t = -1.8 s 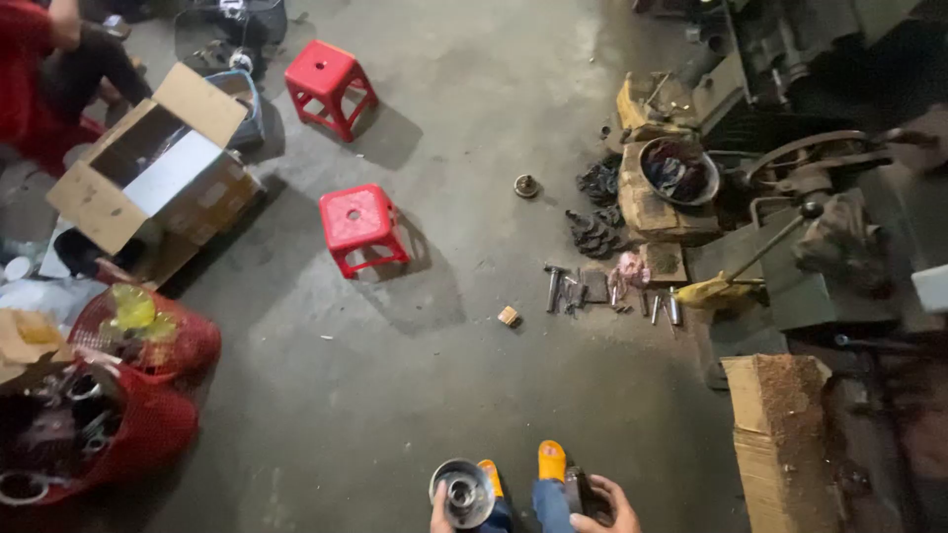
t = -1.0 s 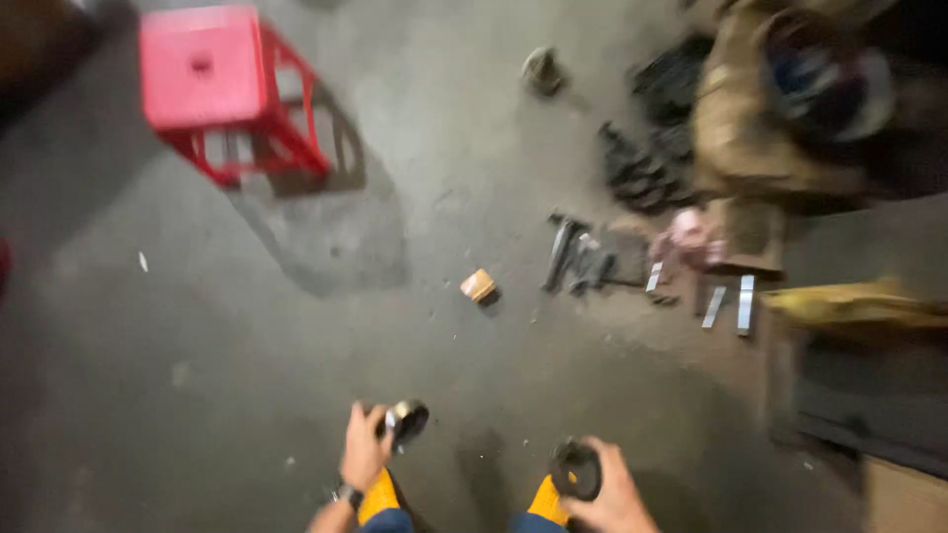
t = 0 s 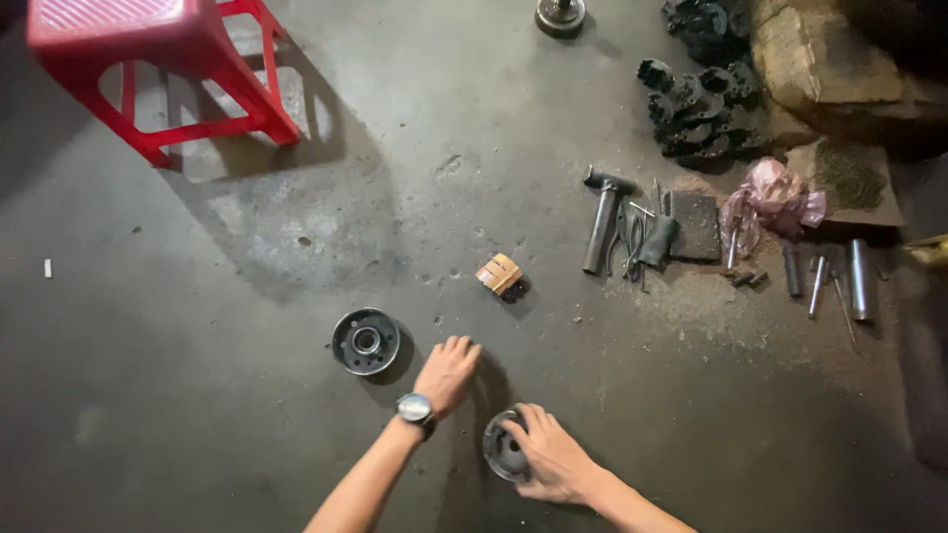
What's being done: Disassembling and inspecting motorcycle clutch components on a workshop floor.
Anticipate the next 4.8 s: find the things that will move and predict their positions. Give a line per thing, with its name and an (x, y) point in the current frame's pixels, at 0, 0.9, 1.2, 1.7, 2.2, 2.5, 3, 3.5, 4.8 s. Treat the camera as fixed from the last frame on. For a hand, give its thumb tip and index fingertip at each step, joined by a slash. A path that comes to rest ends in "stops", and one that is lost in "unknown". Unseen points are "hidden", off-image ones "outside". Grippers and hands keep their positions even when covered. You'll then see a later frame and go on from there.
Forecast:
dark clutch plate assembly: (508, 444) (515, 341) (515, 341) (505, 326) (516, 326) (516, 323) (516, 324) (508, 320) (508, 329)
black-handled pick tool: (658, 241) (636, 221) (651, 202) (610, 320) (550, 342) (547, 341) (549, 339) (542, 338) (559, 330)
left hand: (462, 380)/(475, 351) (419, 368)/(413, 354) (424, 374)/(417, 354) (487, 372)/(489, 305) (500, 366)/(505, 304) (497, 365)/(506, 303) (496, 368)/(508, 303) (511, 324)/(508, 309) (506, 328)/(511, 320)
right hand: (525, 485)/(508, 422) (623, 222)/(655, 220) (640, 210)/(672, 197) (596, 322)/(608, 296) (543, 344)/(535, 318) (542, 345)/(533, 319) (545, 342)/(534, 317) (539, 340)/(532, 323) (552, 329)/(555, 327)

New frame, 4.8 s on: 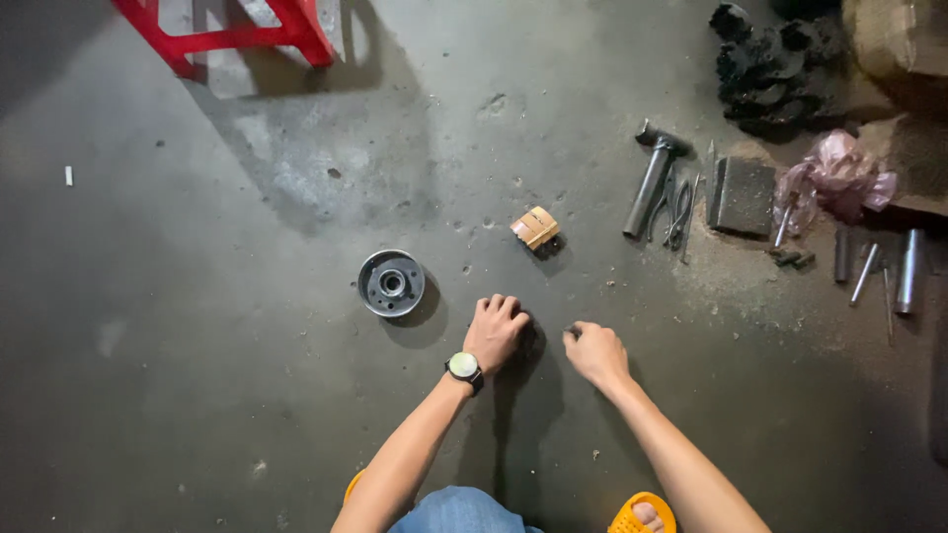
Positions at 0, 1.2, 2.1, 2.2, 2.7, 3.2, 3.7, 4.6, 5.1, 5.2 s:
dark clutch plate assembly: (514, 336) (522, 338) (519, 336) (516, 337) (506, 335) (508, 329) (513, 345) (509, 357) (516, 353) (516, 350)
black-handled pick tool: (575, 333) (580, 343) (561, 348) (558, 348) (586, 331) (557, 339) (575, 339) (565, 350) stops
left hand: (517, 328)/(522, 320) (536, 358)/(504, 302) (520, 370)/(502, 307) (523, 362)/(500, 308) (518, 338)/(509, 317) (521, 329)/(513, 311) (513, 331)/(513, 314) (481, 308)/(484, 297) (513, 395)/(531, 325) (535, 374)/(499, 310)
right hand: (566, 334)/(570, 331) (568, 345)/(570, 330) (549, 346)/(546, 328) (547, 347)/(544, 327) (556, 357)/(537, 337) (541, 345)/(543, 336) (562, 337)/(560, 334) (566, 358)/(564, 350) stops

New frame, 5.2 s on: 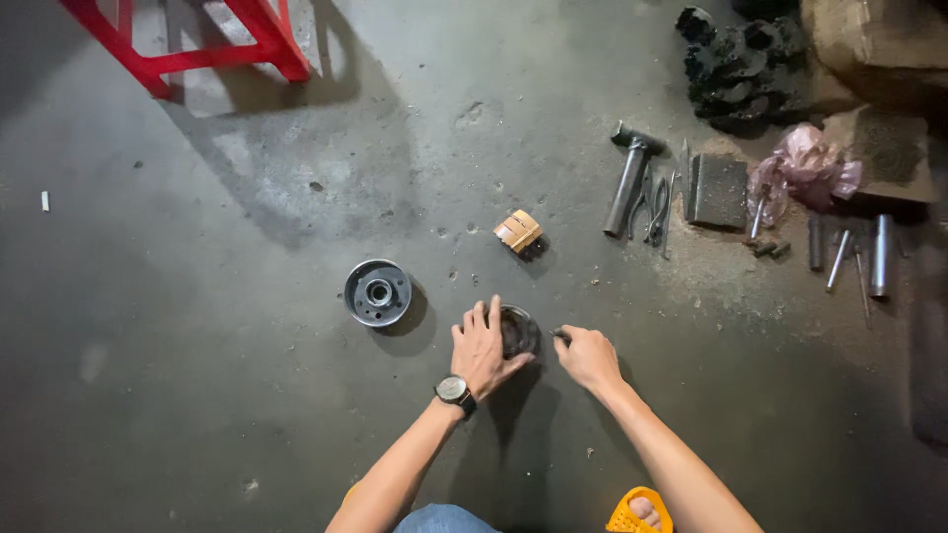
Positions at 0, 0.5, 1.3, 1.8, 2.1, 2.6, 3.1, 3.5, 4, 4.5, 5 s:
dark clutch plate assembly: (510, 335) (512, 334) (514, 336) (508, 331) (509, 325) (506, 316) (515, 323) (515, 325) (538, 331) (538, 331) (504, 386)
black-handled pick tool: (563, 338) (557, 340) (580, 338) (573, 338) (584, 333) (586, 319) (554, 341) (610, 326) (636, 382) stops
metal hammer: (628, 182) (628, 182) (628, 182) (628, 182) (628, 182) (628, 182) (628, 182) (628, 182) (628, 182) (647, 184) (651, 178)
left hand: (528, 357)/(492, 295) (511, 371)/(498, 304) (512, 370)/(503, 308) (520, 324)/(514, 310) (514, 320)/(512, 309) (518, 321)/(514, 309) (523, 318)/(518, 302) (515, 320)/(522, 311) (497, 286)/(498, 278) (485, 338)/(479, 319) (486, 422)/(460, 367)
right hand: (558, 339)/(558, 332) (542, 336)/(540, 318) (543, 340)/(538, 322) (539, 345)/(535, 327) (543, 350)/(535, 327) (552, 347)/(540, 332) (546, 327)/(539, 329) (590, 325)/(613, 307) (588, 326)/(599, 308) (612, 237)/(640, 230) (640, 200)/(628, 204)

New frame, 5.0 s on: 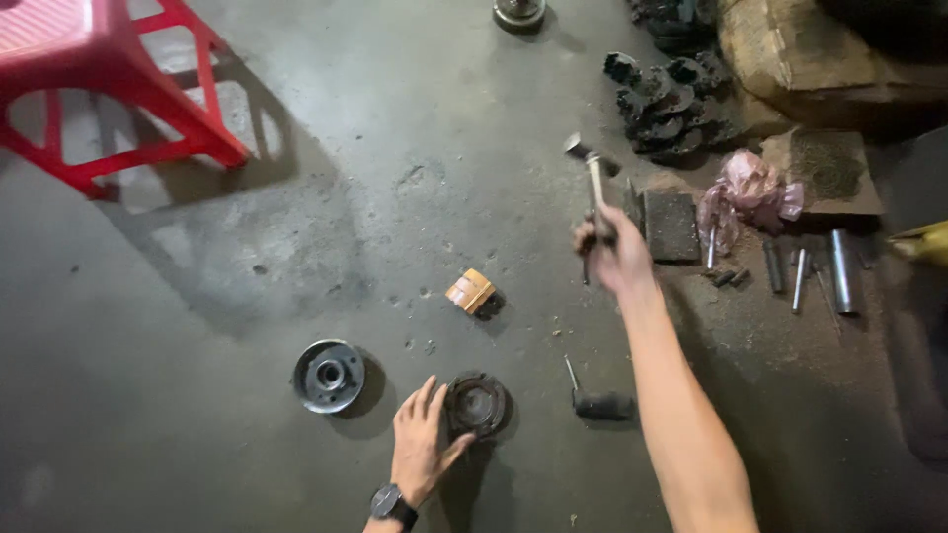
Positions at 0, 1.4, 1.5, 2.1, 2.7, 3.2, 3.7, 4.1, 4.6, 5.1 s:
dark clutch plate assembly: (476, 404) (488, 369) (489, 368) (482, 372) (489, 366) (483, 381) (492, 374) (502, 362) (510, 356) (495, 357)
metal hammer: (595, 190) (545, 381) (550, 383) (536, 392) (512, 410) (508, 408) (525, 396) (508, 402) (622, 332) (650, 337)
thin three-tab retaining ring: hidden (489, 363) (489, 361) (455, 303) stops
left hand: (471, 439)/(441, 387) (476, 368)/(463, 340) (468, 359)/(461, 348) (430, 303)/(427, 297) (496, 400)/(471, 330) (491, 412)/(486, 330) (494, 410)/(476, 338) (498, 395)/(483, 328) (488, 385)/(458, 332) (465, 383)/(449, 347)
right hand: (600, 207)/(590, 212) (552, 401)/(555, 373) (554, 400)/(557, 374) (539, 414)/(550, 387) (527, 417)/(535, 375) (525, 418)/(531, 377) (533, 415)/(540, 375) (521, 415)/(528, 377) (619, 355)/(638, 327) (540, 332)/(553, 311)

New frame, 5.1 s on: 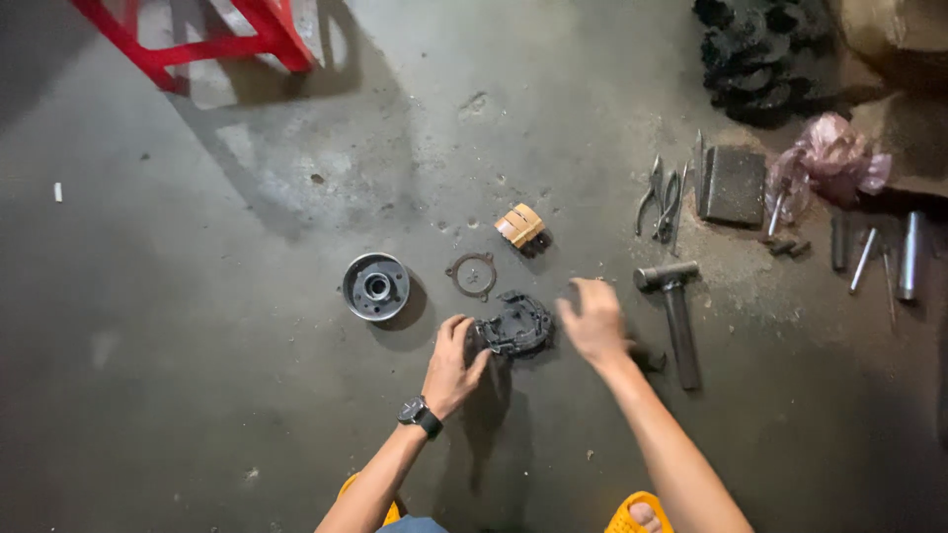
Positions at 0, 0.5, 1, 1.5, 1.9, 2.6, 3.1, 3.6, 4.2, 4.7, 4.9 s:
dark clutch plate assembly: (517, 326) (505, 330) (502, 332) (513, 329) (534, 317) (534, 317) (534, 317) (515, 315) stops
curved clutch shoe: hidden (474, 336) (473, 337) (479, 338) (497, 339) (492, 326) (496, 326) (462, 315) (465, 328) stops
curved clutch shoe: hidden hidden hidden hidden hidden hidden hidden hidden (537, 296) (533, 321) (527, 317)
left hand: (487, 352)/(470, 317) (482, 348)/(470, 335) (484, 336)/(489, 333) (468, 333)/(477, 323) (475, 348)/(483, 326) (474, 334)/(486, 317) (481, 333)/(491, 314) (465, 325)/(454, 304) (513, 324)/(521, 313) (514, 328)/(527, 319) (525, 337)/(519, 313)
right hand: (562, 303)/(575, 281) (531, 312)/(533, 300) (522, 317)/(526, 301) (536, 322)/(533, 305) (669, 207)/(674, 202) (685, 212)/(693, 214) (563, 312)/(566, 297) (545, 337)/(538, 314) (558, 304)/(547, 285) (550, 323)/(533, 307) (545, 306)/(534, 294)

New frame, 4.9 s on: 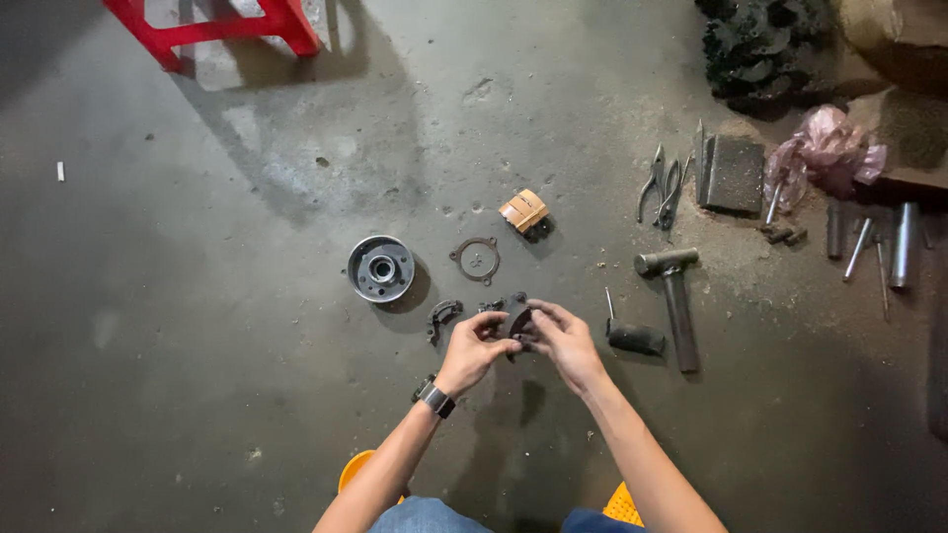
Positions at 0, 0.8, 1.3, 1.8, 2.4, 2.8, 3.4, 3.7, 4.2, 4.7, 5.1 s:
curved clutch shoe: (441, 317) (441, 317) (441, 317) (441, 317) (441, 317) (441, 317) (441, 317) (441, 317) (441, 317) (473, 338) (481, 327)
curved clutch shoe: (520, 324) (507, 330) (511, 336) (482, 359) (472, 375) (452, 376) (505, 358) (500, 364) (510, 408) hidden hidden
thin metal rod: (678, 195) (678, 195) (678, 195) (678, 195) (691, 212) (768, 204) (620, 373) (555, 425) (525, 431) (602, 320) (625, 334)
left hand: (516, 345)/(512, 319) (499, 344)/(500, 328) (502, 355)/(497, 336) (479, 361)/(488, 344) (467, 372)/(471, 351) (446, 376)/(452, 352) (495, 360)/(503, 335) (488, 361)/(496, 337) (498, 420)/(508, 395) (480, 348)/(470, 329) (479, 336)/(475, 317)
right hand: (539, 314)/(529, 301) (517, 351)/(514, 335) (531, 344)/(534, 332) (687, 229)/(689, 228) (666, 248)/(683, 250) (750, 209)/(769, 193) (602, 349)/(596, 322) (522, 378)/(522, 366) (503, 434)/(527, 417) (581, 304)/(592, 302) (601, 309)/(600, 298)

